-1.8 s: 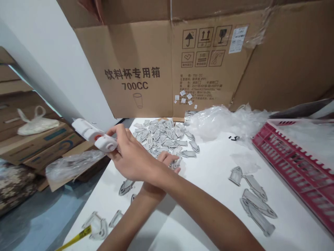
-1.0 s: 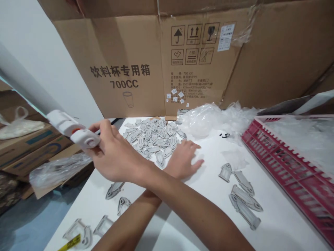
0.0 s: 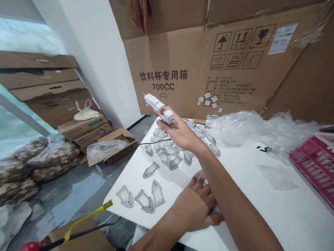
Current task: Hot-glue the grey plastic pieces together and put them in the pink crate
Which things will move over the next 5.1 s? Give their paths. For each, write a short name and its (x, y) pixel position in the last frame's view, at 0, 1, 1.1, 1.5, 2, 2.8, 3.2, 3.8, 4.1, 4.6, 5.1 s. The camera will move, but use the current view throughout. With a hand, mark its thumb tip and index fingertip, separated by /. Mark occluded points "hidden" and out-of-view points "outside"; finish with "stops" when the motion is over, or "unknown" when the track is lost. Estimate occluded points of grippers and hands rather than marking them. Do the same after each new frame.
white hot glue gun: (159, 109) (153, 120) (153, 121) (153, 119) (142, 135) (143, 150) (146, 152) (146, 164) (146, 164) (148, 167) (148, 167)
bunch of grey plastic pieces: (210, 192) (197, 190) stops
grey plastic piece: (157, 193) (157, 193) (157, 193) (150, 195) (142, 184) stops
left hand: (226, 220)/(221, 194) (155, 181)/(152, 171) (152, 177)/(151, 166) (151, 205)/(155, 189) (144, 189)/(143, 179) (142, 190)/(142, 184) (143, 190)/(142, 184) stops
right hand: (156, 121)/(155, 117) (153, 129)/(156, 130) (154, 129)/(157, 130) (152, 128)/(154, 130) (138, 142)/(142, 148) (140, 157)/(145, 164) (143, 159)/(155, 164) (146, 175)/(161, 170) (147, 175)/(159, 171) (152, 177)/(154, 177) (149, 180)/(157, 177)

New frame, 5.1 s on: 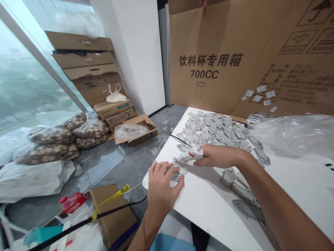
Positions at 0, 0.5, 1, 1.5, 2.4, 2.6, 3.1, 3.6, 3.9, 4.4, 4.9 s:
white hot glue gun: (190, 154) (191, 153) (191, 150) (194, 126) (205, 113) (206, 111) (206, 112) (204, 113) (198, 121) (181, 141) (176, 147)
grey plastic piece: (178, 169) (179, 169) (178, 169) (179, 168) (185, 162) (186, 161) (193, 163) hidden hidden hidden hidden
grey plastic piece: (154, 171) (154, 171) (154, 171) (154, 171) (154, 171) (154, 171) (154, 171) (169, 150) (167, 156) (164, 158) (163, 160)
left hand: (180, 175)/(180, 172) (180, 175)/(180, 172) (180, 175)/(179, 172) (180, 175)/(179, 172) (178, 169)/(181, 156) (181, 171)/(188, 156) (181, 168)/(199, 160) (172, 151)/(172, 146) (172, 156)/(170, 150) (166, 160)/(164, 153) (166, 161)/(163, 158)
right hand: (193, 168)/(200, 167) (193, 164)/(204, 166) (190, 159)/(205, 165) (193, 133)/(204, 144) (200, 120)/(206, 132) (200, 120)/(206, 132) (200, 120)/(206, 132) (199, 120)/(207, 131) (194, 126)/(205, 132) (183, 150)/(191, 152) (181, 154)/(187, 156)

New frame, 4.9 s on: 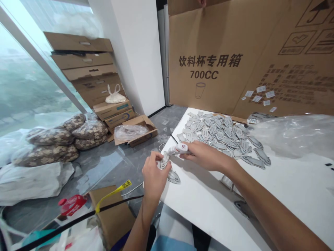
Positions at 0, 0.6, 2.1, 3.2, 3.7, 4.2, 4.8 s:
white hot glue gun: (176, 149) (177, 149) (186, 138) (231, 90) (227, 92) (208, 104) (187, 129)
bunch of grey plastic pieces: (234, 193) (234, 193) (234, 193) (248, 185) (240, 202) (203, 183) (198, 187)
grey plastic piece: (164, 161) (164, 161) (165, 159) (160, 172) (160, 172) (160, 172) hidden
grey plastic piece: (174, 177) (174, 177) (174, 177) (174, 177) (174, 177) (174, 177) (169, 167)
left hand: (167, 162)/(164, 159) (166, 163)/(163, 162) (166, 161)/(161, 161) (279, 221)/(271, 193) outside/(254, 223) (203, 196)/(210, 187) (171, 168)/(168, 163)
right hand: (181, 155)/(188, 157) (182, 156)/(187, 157) (187, 143)/(193, 147) (224, 97)/(220, 105) (220, 101)/(217, 110) (206, 114)/(203, 114) (191, 136)/(191, 138)

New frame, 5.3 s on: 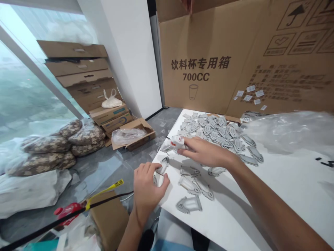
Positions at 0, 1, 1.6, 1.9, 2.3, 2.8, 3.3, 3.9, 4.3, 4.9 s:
white hot glue gun: (174, 143) (173, 155) (174, 156) (174, 155) (176, 147) (190, 119) (190, 117) (184, 123) (178, 141) (176, 151)
grey plastic piece: (161, 170) (161, 168) (161, 168) (160, 168) (160, 167) (165, 169) (171, 171) (170, 171) (165, 169) (165, 170)
left hand: (163, 174)/(162, 169) (164, 171)/(164, 171) (164, 170)/(163, 172) (162, 171)/(162, 170) (160, 171)/(162, 172) (167, 173)/(163, 167) (164, 175)/(164, 159) (170, 177)/(170, 167) (168, 174)/(167, 167) (168, 173)/(167, 169)
right hand: (178, 150)/(185, 153) (183, 160)/(185, 162) (182, 162)/(185, 163) (182, 160)/(183, 163) (179, 154)/(188, 158) (186, 126)/(191, 132) (186, 125)/(190, 131) (182, 131)/(186, 135) (181, 148)/(188, 149) (181, 159)/(186, 159)

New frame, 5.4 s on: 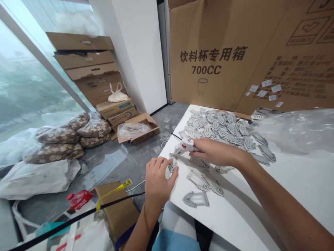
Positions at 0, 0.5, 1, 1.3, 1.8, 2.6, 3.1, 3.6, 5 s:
white hot glue gun: (185, 145) (186, 147) (187, 147) (187, 146) (187, 139) (185, 129) (186, 129) (188, 126) (188, 127)
grey plastic piece: (173, 164) (173, 164) (173, 163) (173, 163) (174, 161) (181, 160) stops
left hand: (175, 167)/(174, 163) (175, 167)/(174, 163) (175, 167)/(174, 162) (174, 167)/(174, 161) (174, 166)/(172, 161) (171, 172)/(170, 160) (167, 168)/(165, 168) (179, 172)/(184, 170) (161, 167)/(157, 172)
right hand: (192, 154)/(197, 155) (191, 156)/(203, 158) (190, 156)/(203, 159) (191, 155)/(204, 158) (189, 143)/(199, 149) (186, 136)/(193, 140) (187, 135)/(189, 138) (187, 134)/(193, 138) (188, 134)/(195, 139)

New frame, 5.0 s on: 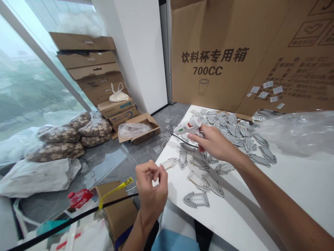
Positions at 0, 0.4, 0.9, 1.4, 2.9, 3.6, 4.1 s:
white hot glue gun: (189, 127) (188, 127) (182, 141) (179, 146) (180, 149) (200, 117) (199, 115)
left hand: (161, 167)/(157, 172) (164, 170)/(169, 160) (171, 165)/(166, 162) (169, 164)/(167, 163) (166, 163)/(165, 159) (172, 164)/(166, 159) (163, 169)/(176, 156)
right hand: (189, 134)/(196, 139) (189, 135)/(194, 139) (185, 149)/(193, 152) (184, 152)/(190, 154) (184, 154)/(196, 159) (196, 125)/(200, 132) (194, 124)/(198, 131)

